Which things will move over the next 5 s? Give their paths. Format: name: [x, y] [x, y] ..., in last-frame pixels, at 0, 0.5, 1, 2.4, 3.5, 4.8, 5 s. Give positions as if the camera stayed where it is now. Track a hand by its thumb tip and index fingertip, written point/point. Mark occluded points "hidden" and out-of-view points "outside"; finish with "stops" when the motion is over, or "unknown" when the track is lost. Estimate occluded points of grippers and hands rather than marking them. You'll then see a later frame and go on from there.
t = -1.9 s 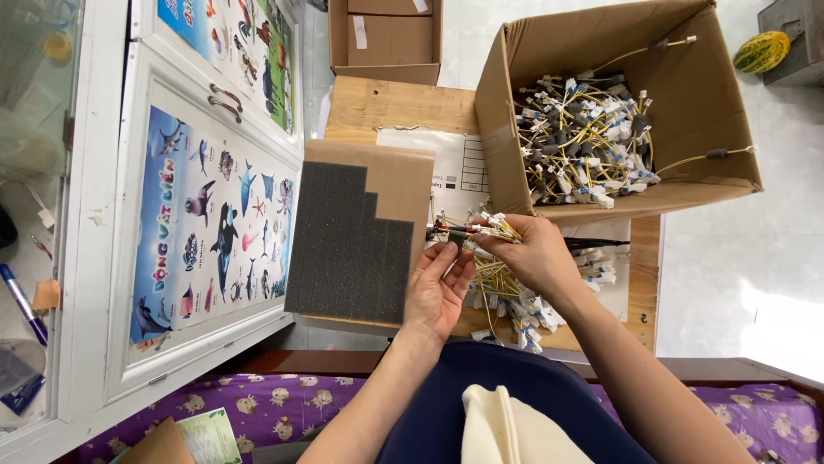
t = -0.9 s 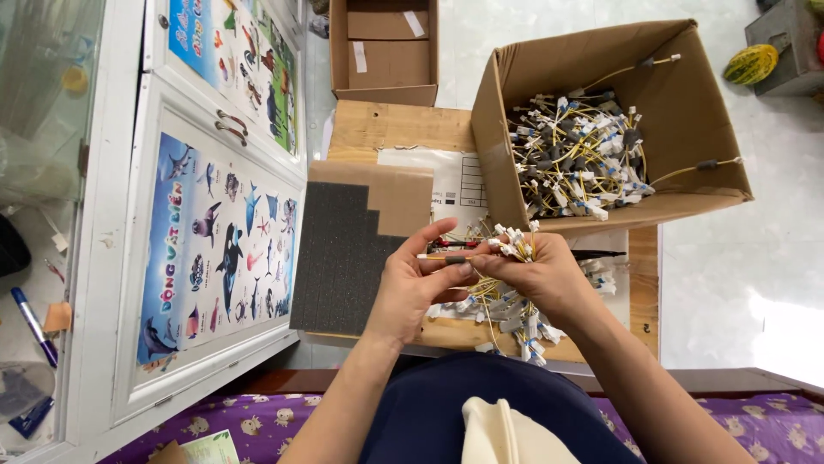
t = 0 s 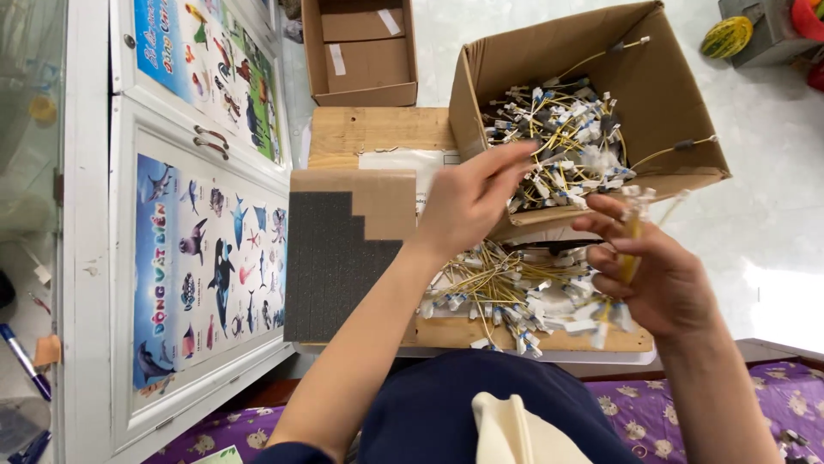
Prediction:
bundle of yellow wires with white connectors: [631, 251] [513, 247] [455, 259] [472, 244] [477, 241] [486, 249] [544, 259]
yellow wire with white connectors: hidden hidden [416, 261] [434, 249] [443, 252] [434, 272] [442, 255]
small gray foam piece: hidden hidden hidden hidden [444, 255] [435, 272] hidden
left hand: [518, 170]/[533, 143] [477, 232]/[480, 216] [406, 244]/[402, 236] [389, 273]/[387, 255] [437, 253]/[440, 260] [440, 286]/[429, 234] [435, 255]/[432, 238]
right hand: [616, 239]/[598, 203] [500, 257]/[481, 263] [429, 281]/[432, 288] [444, 258]/[451, 252] [458, 260]/[448, 243] [457, 263]/[457, 265] [545, 198]/[517, 197]

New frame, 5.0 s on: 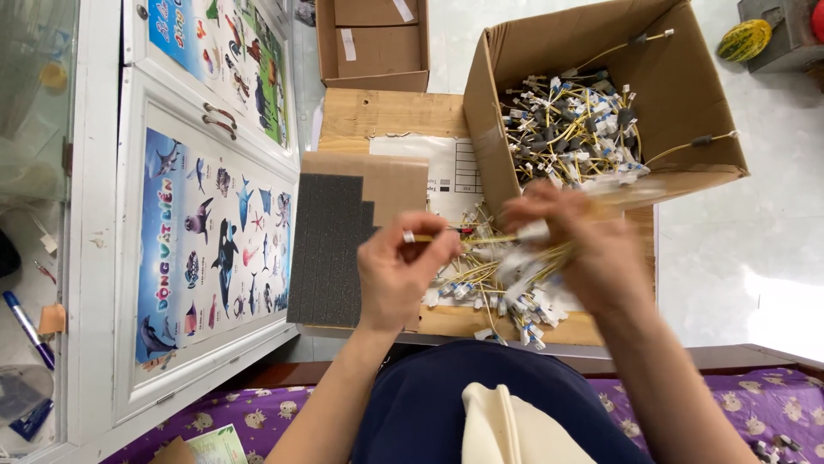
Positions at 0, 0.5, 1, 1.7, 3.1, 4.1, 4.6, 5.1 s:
bundle of yellow wires with white connectors: [560, 247] [553, 231] [466, 230] [470, 232] [483, 229] [486, 225] [476, 222] [495, 234]
yellow wire with white connectors: hidden [521, 210] [425, 239] [441, 235] [446, 236] [450, 232] [446, 236] [451, 256]
small gray foam piece: hidden hidden hidden hidden [448, 242] [449, 239] [447, 238] [452, 260]
left hand: [450, 239]/[447, 222] [513, 206]/[518, 191] [408, 227]/[408, 223] [382, 247]/[386, 217] [443, 243]/[440, 243] [444, 246]/[440, 251] [422, 243]/[453, 263] [447, 257]/[459, 236]
right hand: [564, 185]/[534, 184] [534, 222]/[529, 256] [435, 240]/[439, 233] [452, 241]/[454, 228] [461, 239]/[456, 233] [468, 238]/[463, 230] [462, 232]/[466, 231] [468, 250]/[463, 247]

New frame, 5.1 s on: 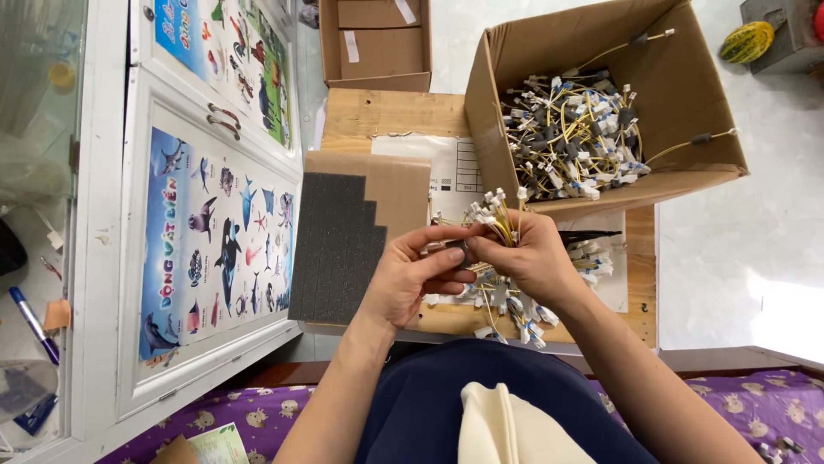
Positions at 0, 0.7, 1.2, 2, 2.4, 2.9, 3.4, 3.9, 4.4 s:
bundle of yellow wires with white connectors: [503, 227] [517, 230] [727, 217] [484, 216] [477, 227] [486, 223] [487, 222] [488, 219] [516, 225]
yellow wire with white connectors: [458, 249] [469, 252] [589, 135] hidden hidden hidden hidden hidden hidden
yellow wire with white connectors: hidden hidden hidden [440, 224] [444, 233] [447, 231] [451, 232] [453, 232] [455, 247]
small gray foam piece: hidden hidden hidden hidden hidden [404, 240] [450, 240] [454, 235] [455, 247]
left hand: [455, 249]/[467, 228] [476, 261]/[464, 191] [563, 132]/[555, 106] [424, 217]/[422, 222] [369, 252]/[374, 221] [404, 248]/[392, 241] [443, 248]/[439, 245] [431, 244]/[461, 255] [459, 253]/[462, 224]
right hand: [476, 243]/[471, 240] [492, 245]/[486, 246] [725, 179]/[677, 172] [454, 225]/[457, 221] [452, 241]/[455, 230] [458, 236]/[457, 232] [464, 235]/[461, 231] [468, 232]/[471, 224] [476, 243]/[478, 244]

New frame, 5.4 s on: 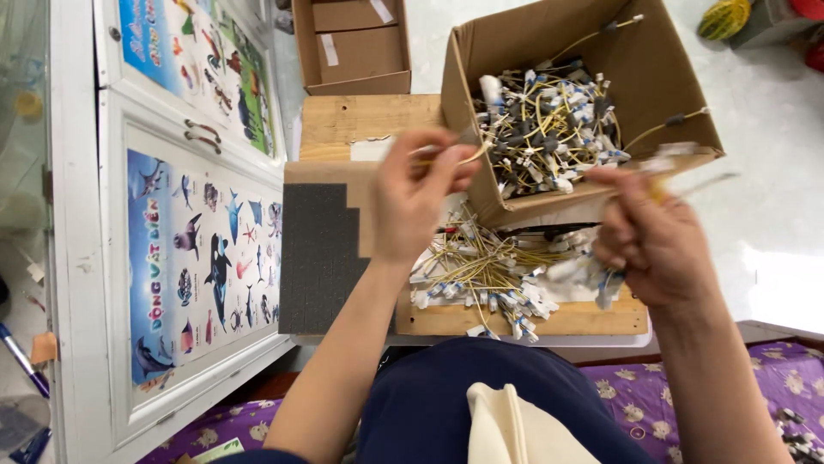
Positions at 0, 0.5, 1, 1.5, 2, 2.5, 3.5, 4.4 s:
bundle of yellow wires with white connectors: [650, 200] [491, 227] [447, 223] [458, 226] [460, 222] [463, 222] [471, 226] [488, 228]
yellow wire with white connectors: hidden [451, 235] [417, 239] [428, 235] [426, 233] [430, 233] [425, 246] [439, 251]
small gray foam piece: hidden hidden hidden hidden [409, 255] [431, 243] [425, 244] [442, 251]
left hand: [458, 150]/[458, 141] [445, 240]/[449, 230] [378, 227]/[380, 221] [337, 205]/[330, 195] [400, 262]/[392, 249] [426, 254]/[421, 251] [369, 223]/[438, 234] [446, 258]/[438, 213]
right hand: [649, 172]/[610, 170] [463, 230]/[463, 241] [427, 235]/[429, 228] [438, 241]/[441, 235] [439, 238]/[436, 232] [444, 237]/[441, 230] [445, 242]/[443, 241] [464, 242]/[463, 247]

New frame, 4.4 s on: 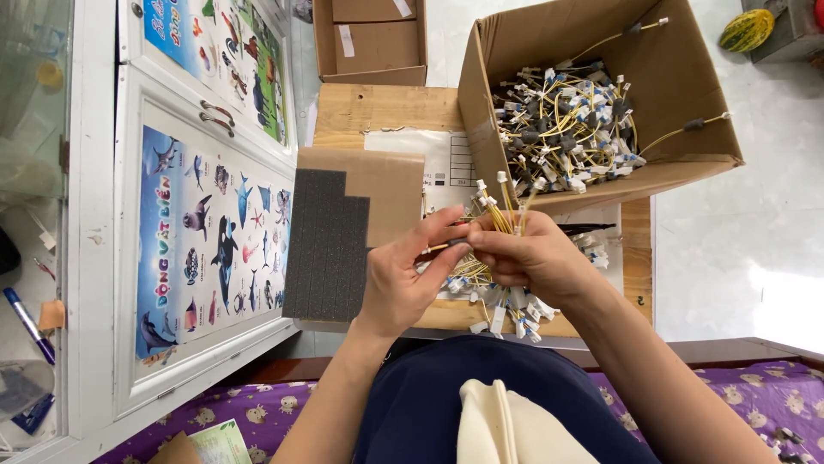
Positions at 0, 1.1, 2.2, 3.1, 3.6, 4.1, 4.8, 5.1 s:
bundle of yellow wires with white connectors: [505, 222] [481, 213] [465, 220] [474, 222] [486, 227] [493, 230] [494, 225] [539, 241]
yellow wire with white connectors: hidden [432, 221] [433, 224] [441, 230] [450, 238] [451, 256] [447, 246] [456, 249]
small gray foam piece: hidden hidden hidden [443, 236] [453, 243] [451, 260] [449, 246] hidden
left hand: [461, 250]/[456, 203] [404, 208]/[405, 215] [342, 198]/[323, 183] [438, 246]/[433, 242] [440, 247]/[469, 265] [413, 236]/[457, 241] [447, 261]/[437, 201] [461, 246]/[458, 228]
right hand: [480, 235]/[478, 239] [447, 225]/[451, 224] [445, 230]/[449, 223] [455, 233]/[449, 227] [466, 237]/[467, 236] [467, 244]/[468, 245] [469, 242]/[468, 246] [524, 182]/[495, 186]

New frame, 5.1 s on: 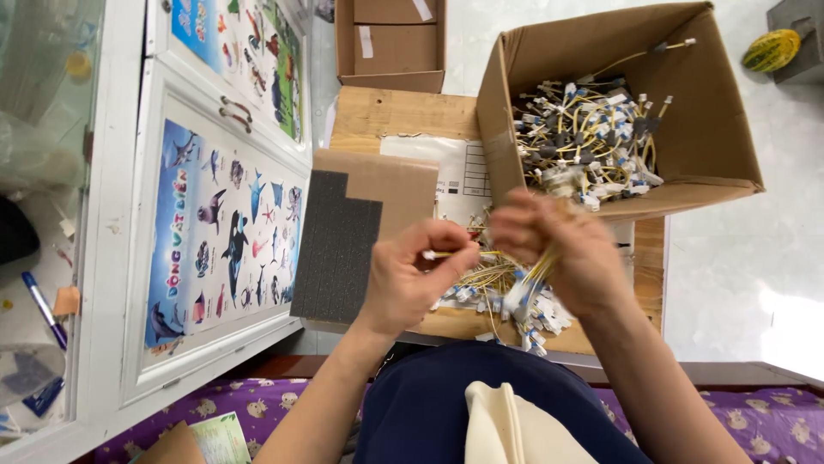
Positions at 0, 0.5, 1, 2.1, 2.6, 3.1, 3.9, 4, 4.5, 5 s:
bundle of yellow wires with white connectors: [547, 251] [590, 223] [479, 218] [487, 222] [485, 220] [492, 219] [498, 239] [498, 241] [500, 239] [646, 219]
yellow wire with white connectors: hidden [575, 198] [439, 227] [446, 228] [448, 227] [449, 230] [441, 249] [441, 248] [443, 248] hidden
left hand: [468, 252]/[466, 233] [568, 195]/[568, 185] [421, 218]/[418, 223] [435, 252]/[429, 248] [441, 248]/[438, 248] [445, 237]/[458, 256] [443, 259]/[444, 222] [429, 244]/[441, 224] [444, 254]/[440, 209] [553, 148]/[550, 116]
right hand: [536, 190]/[506, 193] [574, 215]/[559, 242] [452, 230]/[458, 226] [461, 233]/[460, 229] [461, 234]/[459, 229] [462, 232]/[465, 230] [460, 250]/[462, 254] [460, 254]/[461, 255] [464, 249]/[465, 252] [628, 196]/[589, 191]

